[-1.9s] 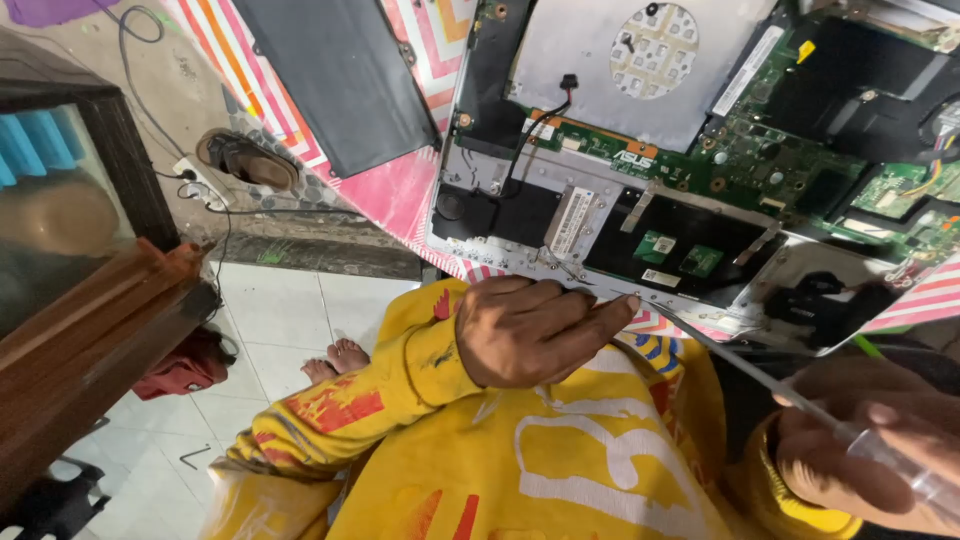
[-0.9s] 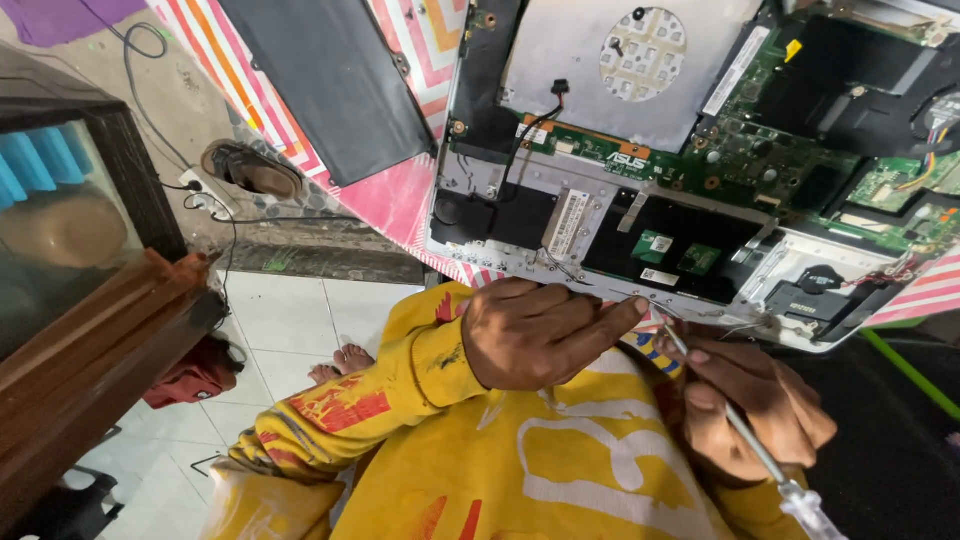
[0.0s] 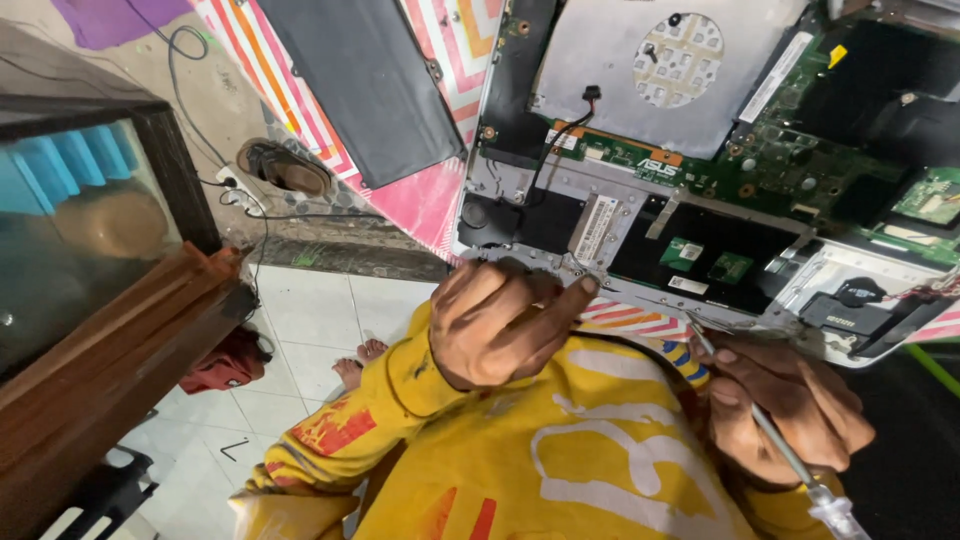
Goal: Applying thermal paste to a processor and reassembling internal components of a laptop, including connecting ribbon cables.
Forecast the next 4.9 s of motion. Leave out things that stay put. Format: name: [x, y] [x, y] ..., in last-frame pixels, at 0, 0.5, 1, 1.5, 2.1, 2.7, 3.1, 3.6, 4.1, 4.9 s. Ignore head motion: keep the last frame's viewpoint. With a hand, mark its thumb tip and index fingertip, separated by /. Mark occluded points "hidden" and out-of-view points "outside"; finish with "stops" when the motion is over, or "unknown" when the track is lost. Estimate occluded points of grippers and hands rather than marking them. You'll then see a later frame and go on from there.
clear-handled screwdriver: [785, 449] [909, 527] [738, 365] [725, 336] [719, 326] [862, 462] [806, 456] stops
left hand: [568, 291]/[589, 279] [579, 288]/[599, 279] [590, 288]/[599, 288] [597, 287]/[598, 293] [635, 312]/[659, 303] [633, 310]/[659, 309] [638, 309]/[663, 304] [639, 308]/[662, 306] [641, 312]/[658, 305] [641, 315]/[655, 309]
right hand: [717, 370]/[733, 365] [904, 466]/[825, 426] [716, 353]/[745, 331] [725, 341]/[750, 338] [727, 333]/[748, 333] [810, 446]/[840, 439] [733, 391]/[758, 393] [735, 391]/[752, 389] [720, 381]/[736, 378] [716, 390]/[737, 380]

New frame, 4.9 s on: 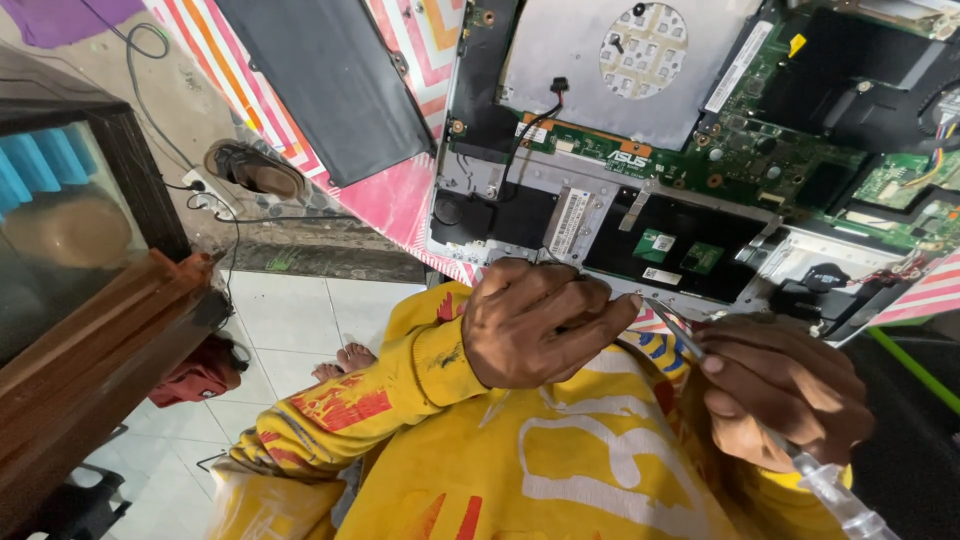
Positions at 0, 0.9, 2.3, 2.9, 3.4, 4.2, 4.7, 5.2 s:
clear-handled screwdriver: [778, 440] [778, 439] [826, 437] [845, 414] [876, 441] [769, 353] [773, 337] [791, 333]
left hand: [620, 307]/[633, 301] [617, 308]/[633, 298] [639, 305]/[657, 301] [635, 310]/[659, 302] [644, 301]/[664, 298] [645, 311]/[673, 299] [657, 305]/[685, 293] [656, 303]/[686, 289]
right hand: [697, 380]/[717, 369] [704, 387]/[713, 369] [733, 380]/[750, 369] [768, 355]/[790, 365] [803, 395]/[818, 402] [703, 331]/[733, 320] [701, 323]/[724, 326] [722, 316]/[735, 313]

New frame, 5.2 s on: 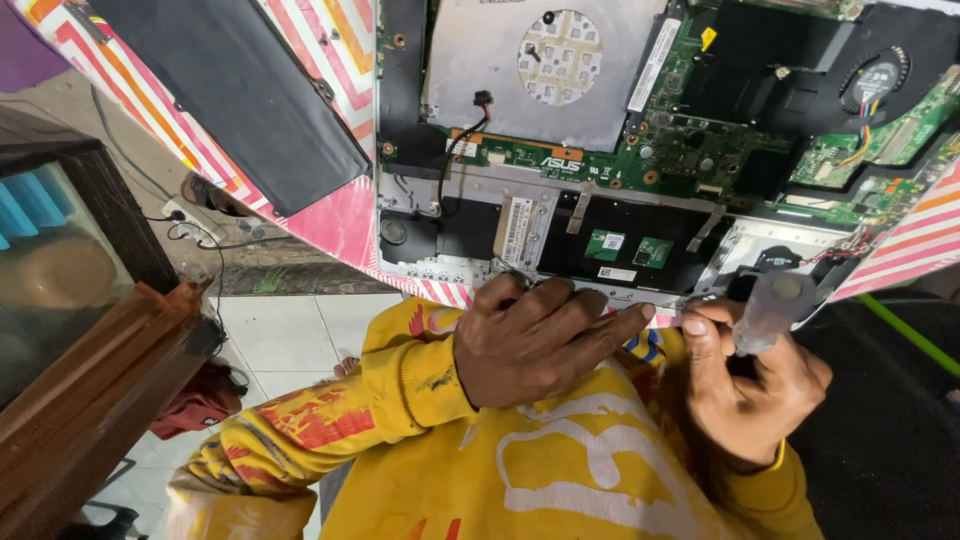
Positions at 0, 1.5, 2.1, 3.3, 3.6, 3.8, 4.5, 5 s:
clear-handled screwdriver: [759, 327] [733, 288] [748, 287] [847, 427] [848, 424] [846, 425] [855, 402] [865, 418]
left hand: [620, 309]/[645, 295] [630, 345]/[660, 324] [651, 338]/[684, 318] [649, 327]/[693, 303] [655, 330]/[692, 303] stops
right hand: [691, 314]/[703, 310] [702, 326]/[720, 331] [700, 314]/[727, 335] [785, 385]/[802, 378] [781, 382]/[789, 378] [776, 384]/[788, 377] [775, 350]/[780, 345] [783, 382]/[800, 363]

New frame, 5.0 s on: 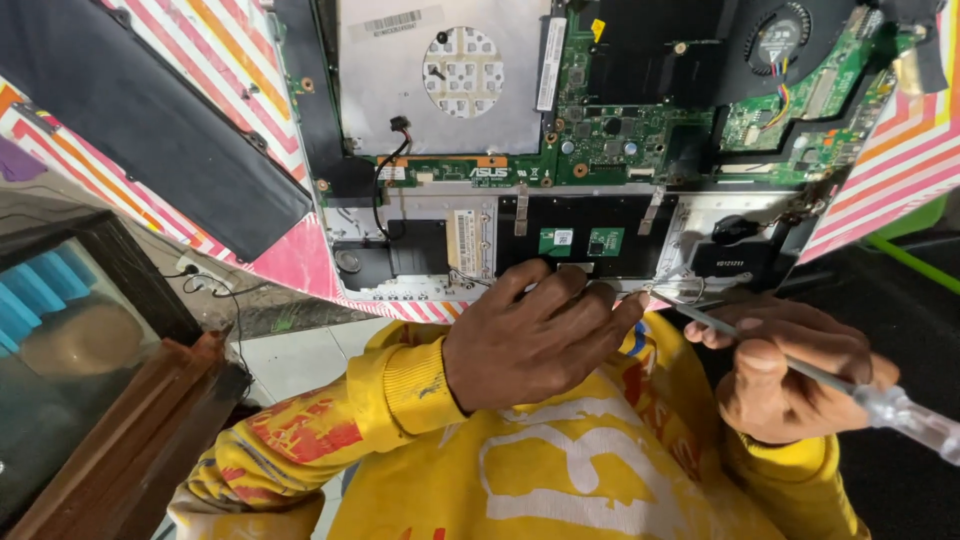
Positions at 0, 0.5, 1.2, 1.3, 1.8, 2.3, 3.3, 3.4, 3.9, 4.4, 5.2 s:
clear-handled screwdriver: [833, 381] [823, 388] [758, 447] [761, 442] [837, 435] [807, 420] [778, 433] [780, 434] [786, 437] [786, 435] [794, 426]
right hand: [747, 354]/[764, 332] [742, 339]/[747, 344] [682, 380]/[712, 373] [686, 373]/[720, 372] [766, 382]/[794, 378] [727, 366]/[755, 359] [710, 385]/[733, 365] [712, 389]/[733, 365] [715, 373]/[742, 373] [713, 384]/[741, 370] [713, 368]/[744, 361]

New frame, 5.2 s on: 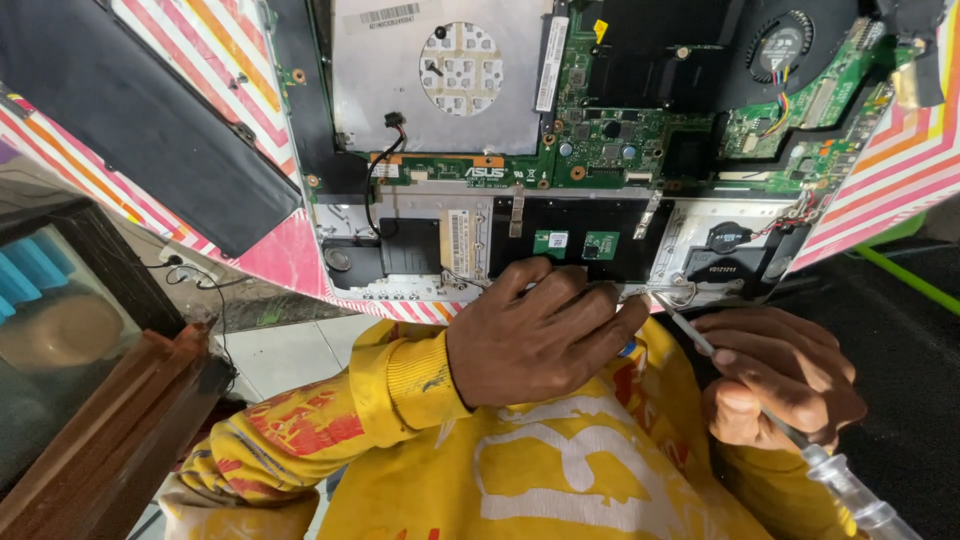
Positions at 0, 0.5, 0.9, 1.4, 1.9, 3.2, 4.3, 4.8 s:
clear-handled screwdriver: [790, 432] [822, 414] [822, 417] [819, 422] [807, 425] [817, 413] [807, 435] [813, 442]
left hand: [615, 319]/[646, 291] [617, 320]/[644, 297] [621, 317]/[645, 295] [618, 315]/[642, 293] [619, 316]/[642, 294] [626, 312]/[654, 290] [623, 300]/[625, 289] [631, 318]/[634, 308]
right hand: [710, 372]/[742, 366] [743, 370]/[763, 361] [748, 379]/[766, 362] [757, 393]/[769, 367] [752, 394]/[769, 370] [743, 345]/[752, 335] [746, 406]/[785, 391] [758, 413]/[782, 397]

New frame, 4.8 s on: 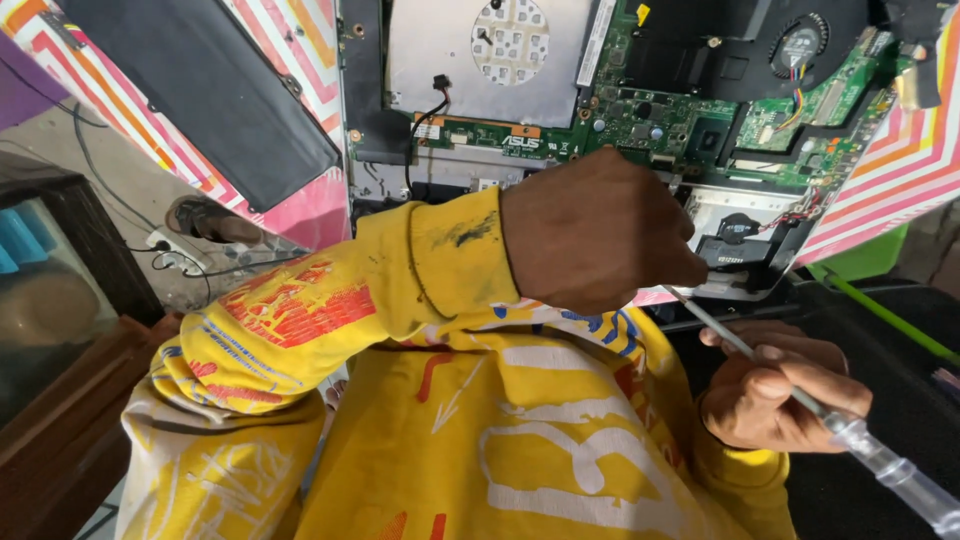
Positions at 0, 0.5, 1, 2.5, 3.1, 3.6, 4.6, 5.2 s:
clear-handled screwdriver: [821, 411] [805, 420] [805, 420] [831, 415] [804, 429] [807, 418] [774, 427] [788, 425]
left hand: [652, 281]/[656, 271] [664, 279]/[685, 266] [668, 279]/[679, 264] [668, 279]/[664, 268] [669, 270]/[677, 264] [655, 272]/[684, 255] [666, 275]/[659, 265] [673, 289]/[662, 277]
right hand: [768, 383]/[790, 371] [759, 392]/[767, 373] [761, 393]/[787, 378] [779, 393]/[815, 377] [744, 386]/[768, 366] [737, 374]/[757, 352] [709, 374]/[719, 359] [723, 382]/[741, 364]

